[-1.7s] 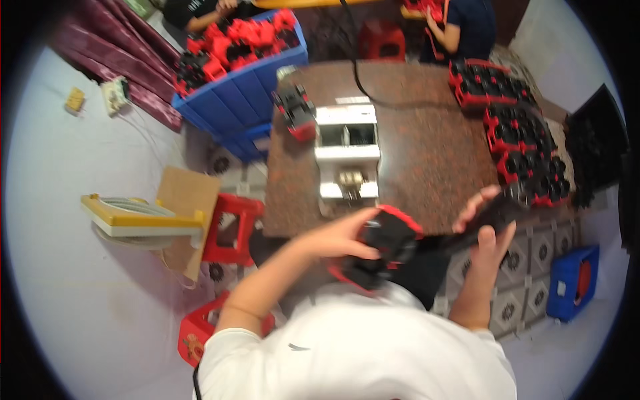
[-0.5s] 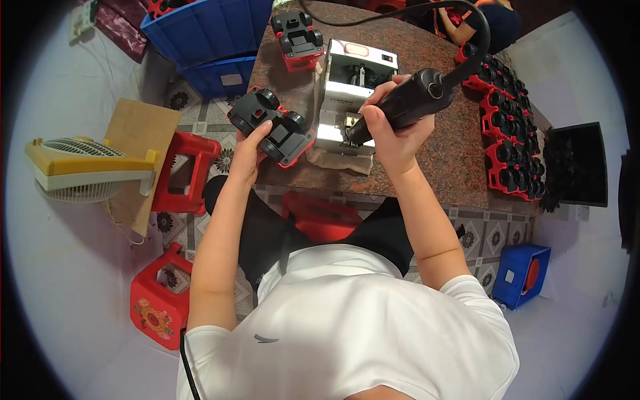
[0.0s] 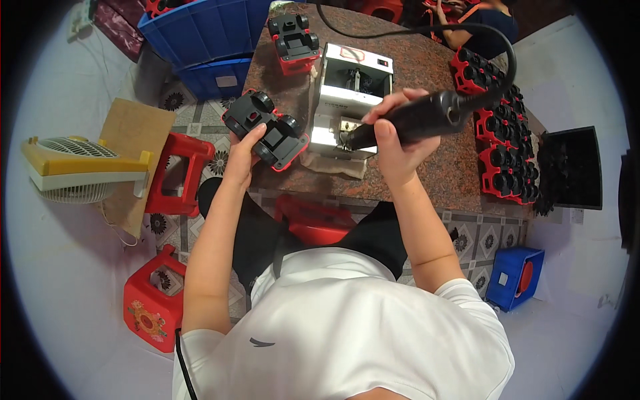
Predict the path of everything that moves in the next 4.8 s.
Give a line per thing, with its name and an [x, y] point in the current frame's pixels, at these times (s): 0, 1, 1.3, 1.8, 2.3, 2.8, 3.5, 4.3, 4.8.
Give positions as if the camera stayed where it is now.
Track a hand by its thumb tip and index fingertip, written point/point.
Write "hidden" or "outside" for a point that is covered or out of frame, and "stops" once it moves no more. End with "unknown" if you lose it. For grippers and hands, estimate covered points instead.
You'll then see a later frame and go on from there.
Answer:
black corded electric screwdriver: [415, 118] [402, 125] [388, 186] [396, 119] [343, 111] [285, 103] [394, 100] [384, 92] [362, 101]
red and black toy car: [266, 130] [265, 130] [267, 131] [266, 131] [265, 130] [254, 120] [269, 129] [273, 135] [274, 135]
right hand: [367, 120]/[405, 85] [354, 130]/[394, 93] [338, 191]/[383, 148] [354, 125]/[384, 89] [288, 134]/[319, 78] [246, 146]/[245, 98] [346, 111]/[377, 65] [374, 67]/[376, 55] [318, 116]/[340, 72]

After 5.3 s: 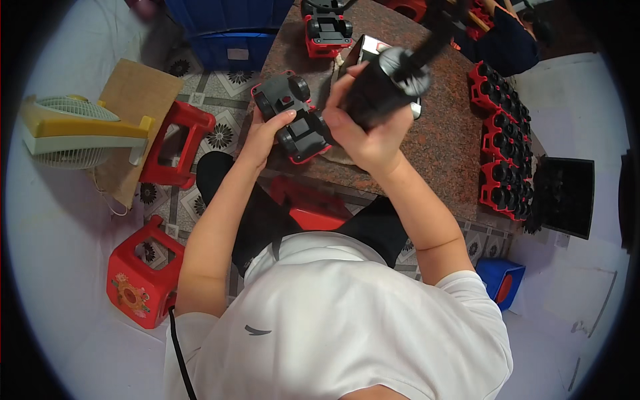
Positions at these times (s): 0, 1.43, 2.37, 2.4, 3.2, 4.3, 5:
black corded electric screwdriver: [383, 88] [440, 137] [380, 30] [375, 30] [327, 6] [426, 87] [303, 29]
red and black toy car: [292, 117] [296, 126] [300, 134] stops
left hand: [292, 114]/[280, 99] [292, 119]/[281, 103] [299, 130]/[289, 108] [299, 131]/[289, 107] [299, 128]/[291, 104] [295, 126]/[285, 108] [302, 127]/[289, 102]
right hand: [326, 110]/[352, 67] [403, 132]/[442, 103] [345, 19]/[375, 11] [337, 20]/[369, 12] [280, 23]/[311, 0] [413, 66]/[419, 57] [266, 32]/[289, 8]

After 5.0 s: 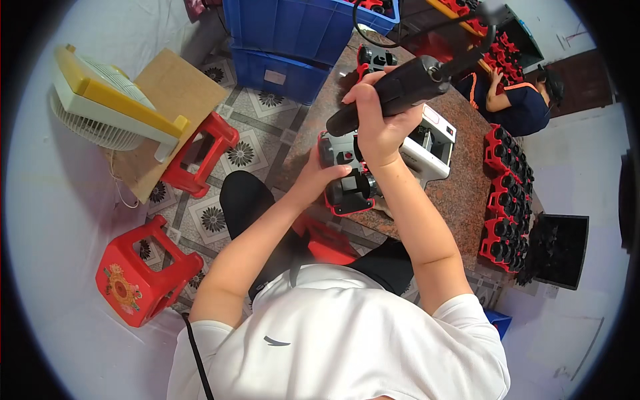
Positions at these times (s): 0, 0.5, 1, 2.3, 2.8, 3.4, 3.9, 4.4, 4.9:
black corded electric screwdriver: [392, 93] [356, 70] [507, 168] [471, 262] [479, 269] [481, 279] [482, 299] [498, 284] [489, 257]
red and black toy car: [346, 174] [344, 178] [330, 149] [358, 96] [375, 92] stops
red and black toy car: [496, 240] [496, 240] [496, 240] [496, 240] [496, 240] [496, 240] [497, 235] [475, 231] [376, 246]
left hand: [347, 168]/[334, 141] [343, 170]/[330, 138] [322, 142]/[315, 128] [343, 87]/[342, 89] [348, 80]/[337, 81] [456, 228]/[465, 226] [482, 254]/[499, 249] [454, 250]/[468, 247] [356, 258]/[372, 225]
right hand: [361, 84]/[384, 69] [308, 85]/[339, 62] [498, 161]/[506, 129] [455, 265]/[469, 241] [462, 278]/[476, 249] [468, 290]/[491, 267] [473, 306]/[491, 290] [488, 293]/[502, 274] [477, 262]/[492, 245]

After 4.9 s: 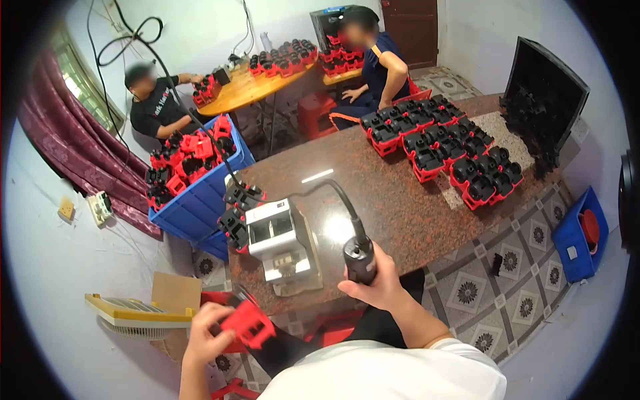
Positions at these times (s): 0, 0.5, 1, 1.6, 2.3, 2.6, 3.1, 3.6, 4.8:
black corded electric screwdriver: [360, 262] [304, 255] [268, 245] [272, 252] stops
red and black toy car: [245, 322] [240, 281] [256, 275] [255, 276] [256, 277] [254, 277] [255, 277] [256, 276] hidden
left hand: [234, 333]/[231, 312] [259, 304]/[245, 284] [245, 273]/[248, 270] [247, 275]/[246, 267] stops
right hand: [339, 281]/[352, 251] [284, 268]/[296, 233] [252, 253]/[261, 223] [257, 266]/[262, 237] stops

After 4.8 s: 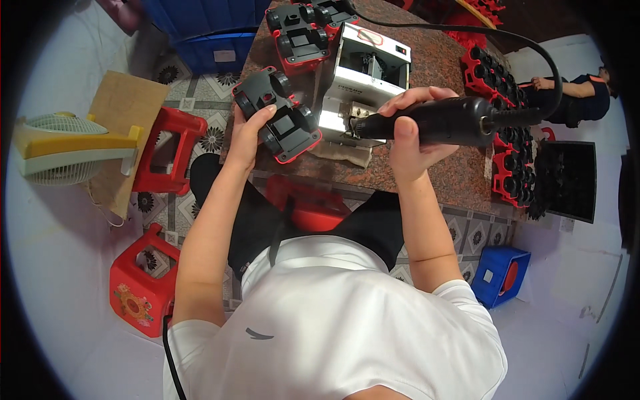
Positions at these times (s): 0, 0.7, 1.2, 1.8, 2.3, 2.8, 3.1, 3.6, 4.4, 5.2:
black corded electric screwdriver: [432, 122] [421, 85] [380, 86] [439, 99] [432, 123] [378, 102] [330, 108] [338, 88] [435, 124] [394, 32]
right hand: [392, 116]/[437, 86] [400, 59]/[412, 42] [311, 106]/[336, 58] [414, 94]/[444, 48] [389, 115]/[433, 87] [350, 92]/[364, 55] [262, 147]/[274, 89] [254, 132]/[276, 65] [386, 117]/[435, 89] [373, 4]/outside

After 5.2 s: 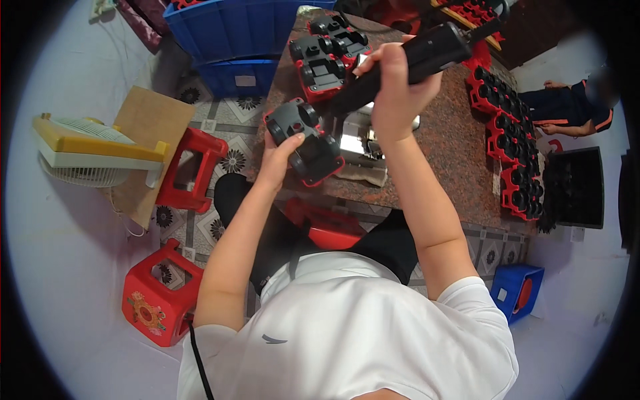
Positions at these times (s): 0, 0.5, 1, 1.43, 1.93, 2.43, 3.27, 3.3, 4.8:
black corded electric screwdriver: [405, 66] [350, 35] [304, 24] [341, 20] [472, 134] [449, 147] [441, 146] [439, 145] [396, 157]
red and black toy car: [304, 142] [310, 141] [299, 150] [294, 152] [302, 138] [300, 142] [303, 144] [304, 144] [290, 141]
left hand: [300, 137]/[287, 119] [305, 134]/[294, 117] [299, 140]/[285, 117] [291, 141]/[280, 120] [298, 133]/[289, 114] [295, 135]/[288, 118] [300, 138]/[291, 120] [300, 138]/[291, 121] [283, 132]/[289, 127]
right hand: [387, 43]/[402, 37] [312, 35]/[337, 28] [275, 39]/[308, 15] [295, 48]/[337, 8] [449, 120]/[469, 107] [410, 140]/[446, 120] [411, 143]/[440, 121] [409, 143]/[437, 121] [380, 181]/[399, 148]

